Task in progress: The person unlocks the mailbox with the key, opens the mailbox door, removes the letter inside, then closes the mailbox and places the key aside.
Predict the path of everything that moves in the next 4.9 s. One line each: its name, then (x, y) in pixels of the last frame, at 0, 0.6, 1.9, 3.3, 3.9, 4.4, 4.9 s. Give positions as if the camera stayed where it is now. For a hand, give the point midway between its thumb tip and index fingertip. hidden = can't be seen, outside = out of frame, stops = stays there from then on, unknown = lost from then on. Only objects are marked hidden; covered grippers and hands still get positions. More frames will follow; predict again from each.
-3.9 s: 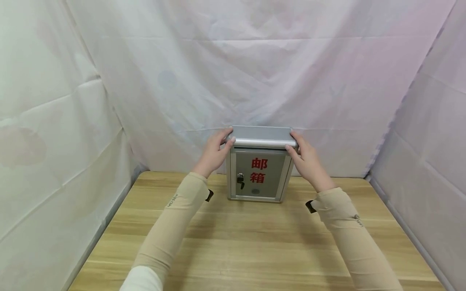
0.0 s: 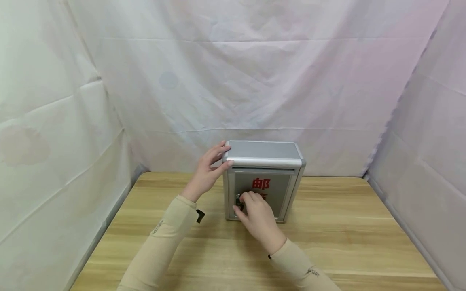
grey mailbox door with red characters: (260, 195) (260, 195) (259, 195) (260, 200) (260, 200) (261, 201) (269, 213)
bunch of black-headed keys: (240, 202) (239, 202) (240, 199) (243, 212) (243, 221) stops
right hand: (238, 207) (235, 204) (239, 203) (244, 219) (241, 190) (235, 189) (250, 212)

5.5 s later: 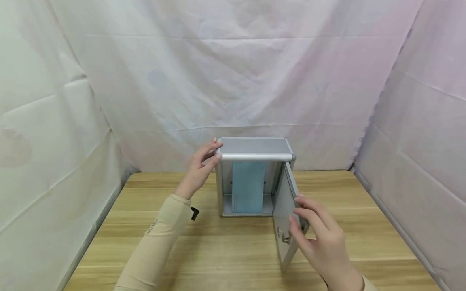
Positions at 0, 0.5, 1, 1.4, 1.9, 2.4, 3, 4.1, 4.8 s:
grey mailbox door with red characters: (287, 213) (300, 212) (307, 207) (307, 206) (306, 204) (315, 203) stops
right hand: (294, 217) (323, 205) (332, 192) (332, 190) (321, 189) (278, 190) (258, 186) stops

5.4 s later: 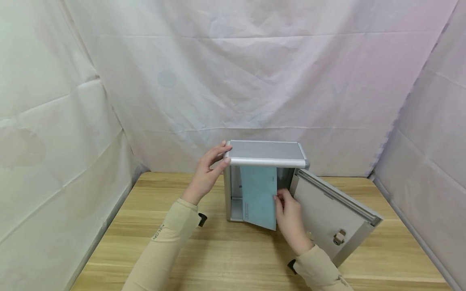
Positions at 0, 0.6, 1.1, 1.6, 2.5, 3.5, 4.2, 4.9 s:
light blue envelope: (259, 197) (268, 216) (274, 226) (263, 242) (264, 252) (261, 245) stops
right hand: (275, 197) (286, 217) (293, 232) (275, 253) (257, 275) (258, 262) (255, 250) (294, 203)

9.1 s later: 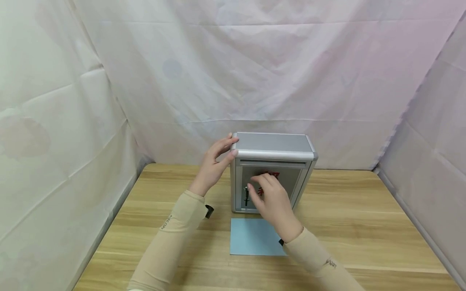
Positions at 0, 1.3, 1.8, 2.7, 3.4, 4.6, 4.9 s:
right hand: (250, 185) (245, 201) (247, 200) (246, 201) (246, 202) (242, 194) (243, 195)

